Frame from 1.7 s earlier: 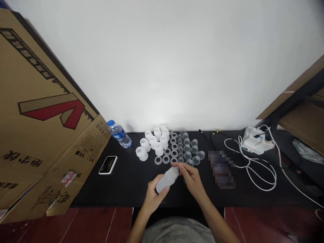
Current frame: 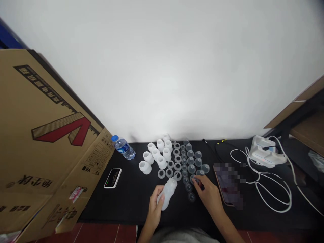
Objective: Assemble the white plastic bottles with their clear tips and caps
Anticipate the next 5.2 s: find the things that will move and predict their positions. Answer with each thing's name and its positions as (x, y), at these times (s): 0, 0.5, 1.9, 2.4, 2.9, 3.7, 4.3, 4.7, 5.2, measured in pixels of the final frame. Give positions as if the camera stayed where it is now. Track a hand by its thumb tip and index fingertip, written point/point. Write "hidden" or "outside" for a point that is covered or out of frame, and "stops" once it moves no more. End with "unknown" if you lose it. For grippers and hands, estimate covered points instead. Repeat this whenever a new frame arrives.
white plastic bottle with clear tip: (167, 192) (164, 184) (166, 184) (164, 191) (166, 189) (173, 194) (174, 200) (172, 197) (162, 184)
clear plastic cap: (194, 180) (195, 181) (180, 184) (179, 187) (177, 188) (181, 182) (180, 180) (180, 184) (161, 180)
left hand: (164, 193)/(167, 192) (164, 189)/(159, 183) (161, 185)/(157, 176) (161, 185)/(164, 188) (157, 180)/(164, 185) (174, 202)/(175, 185) (172, 194)/(178, 193) (176, 202)/(176, 193) (164, 189)/(163, 183)
right hand: (194, 179)/(193, 177) (193, 179)/(194, 179) (183, 187)/(183, 182) (181, 191)/(182, 187) (178, 193)/(182, 191) (182, 178)/(185, 181) (176, 182)/(178, 187) (172, 192)/(178, 191) (179, 181)/(178, 177)

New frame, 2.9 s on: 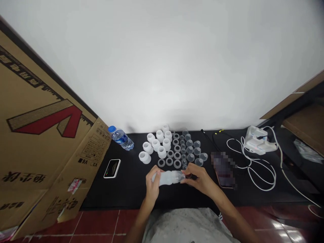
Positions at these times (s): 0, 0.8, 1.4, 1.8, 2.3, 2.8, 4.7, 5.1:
white plastic bottle with clear tip: (169, 178) (175, 182) (176, 187) (174, 185) (164, 173) (147, 174) (141, 168) (141, 168)
clear plastic cap: (180, 177) (183, 170) (182, 169) (182, 172) (163, 169) (145, 173) (138, 168) (138, 168)
translucent screw ring: (161, 163) (161, 163) (161, 163) (161, 163) (161, 163) (161, 163) (165, 171) (167, 173)
clear silicone tip: hidden hidden hidden hidden hidden (188, 173) (174, 180) (175, 176)
left hand: (160, 170)/(165, 174) (177, 189)/(177, 173) (175, 182)/(179, 181) (178, 189)/(178, 181) (166, 178)/(164, 172) (150, 177)/(145, 170) (166, 174)/(164, 164) (168, 176)/(166, 170)
right hand: (181, 181)/(185, 179) (184, 167)/(186, 170) (179, 171)/(180, 175) (175, 180)/(180, 179) (181, 170)/(179, 166) (188, 170)/(189, 171) (176, 189)/(172, 180) (175, 179)/(173, 175)

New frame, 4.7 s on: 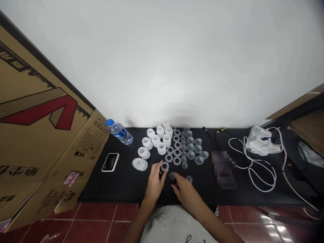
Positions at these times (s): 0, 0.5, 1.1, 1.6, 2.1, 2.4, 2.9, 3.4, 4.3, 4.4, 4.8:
translucent screw ring: (165, 167) (166, 170) (167, 170) (171, 172) (170, 171) (171, 171) (172, 172) (173, 172) stops
left hand: (165, 170)/(163, 161) (167, 173)/(165, 167) (168, 173)/(166, 165) (172, 175)/(171, 167) (169, 176)/(170, 170) (169, 174)/(170, 171) (169, 175)/(171, 175) stops
right hand: (174, 185)/(170, 176) (174, 176)/(172, 172) (173, 175)/(174, 171) (174, 175)/(175, 169) (174, 176)/(175, 164) (173, 178)/(173, 164) (172, 176)/(171, 167) (173, 175)/(172, 166) (174, 176)/(173, 167) stops

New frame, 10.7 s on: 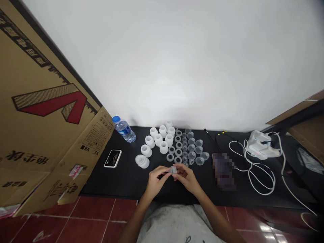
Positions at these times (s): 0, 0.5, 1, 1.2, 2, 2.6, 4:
translucent screw ring: (174, 171) (178, 172) (174, 177) (176, 178) (183, 169) (178, 172) (176, 177)
clear silicone tip: (172, 171) (178, 172) (174, 177) (176, 178) (186, 170) (182, 173) (180, 178)
white plastic bottle: (164, 147) (164, 147) (164, 147) (164, 160) (167, 171) (165, 169) (163, 173)
left hand: (170, 173)/(171, 170) (165, 164)/(166, 158) (168, 149)/(162, 143) (167, 163)/(164, 153) (167, 173)/(162, 164) (164, 172)/(158, 159) (160, 170)/(159, 166)
right hand: (174, 175)/(173, 167) (177, 177)/(176, 167) (175, 182)/(176, 177) (177, 181)/(177, 177) (186, 173)/(186, 170) (183, 176)/(182, 174) (181, 180)/(180, 180)

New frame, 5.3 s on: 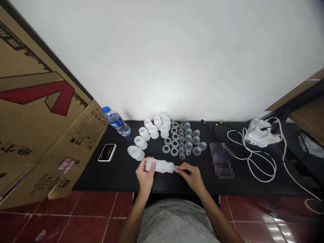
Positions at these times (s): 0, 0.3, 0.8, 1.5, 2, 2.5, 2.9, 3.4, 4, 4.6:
translucent screw ring: (171, 167) (170, 168) (171, 168) (174, 169) (175, 169) (177, 164) (180, 167) (179, 167) (176, 170) (176, 171)
clear silicone tip: (175, 168) (175, 168) (175, 169) (178, 169) (179, 169) (181, 164) (184, 166) (183, 166) (180, 171) (180, 170)
white plastic bottle: (158, 166) (158, 166) (158, 166) (161, 166) (162, 166) (164, 165) (168, 168) (167, 168) (164, 171) (165, 170)
left hand: (154, 160)/(153, 160) (155, 161)/(153, 160) (155, 162)/(153, 157) (158, 164)/(156, 157) (160, 165)/(158, 157) (163, 166)/(161, 159) (167, 173)/(166, 164) (166, 171)/(165, 163) (161, 158)/(161, 176) (161, 162)/(160, 173)
right hand: (176, 170)/(176, 170) (176, 170)/(176, 170) (176, 170)/(176, 170) (180, 165)/(180, 176) (180, 166)/(183, 177) (181, 166)/(179, 166) (183, 162)/(186, 174) (178, 171)/(177, 162) (175, 176)/(175, 168) (175, 177)/(176, 167)

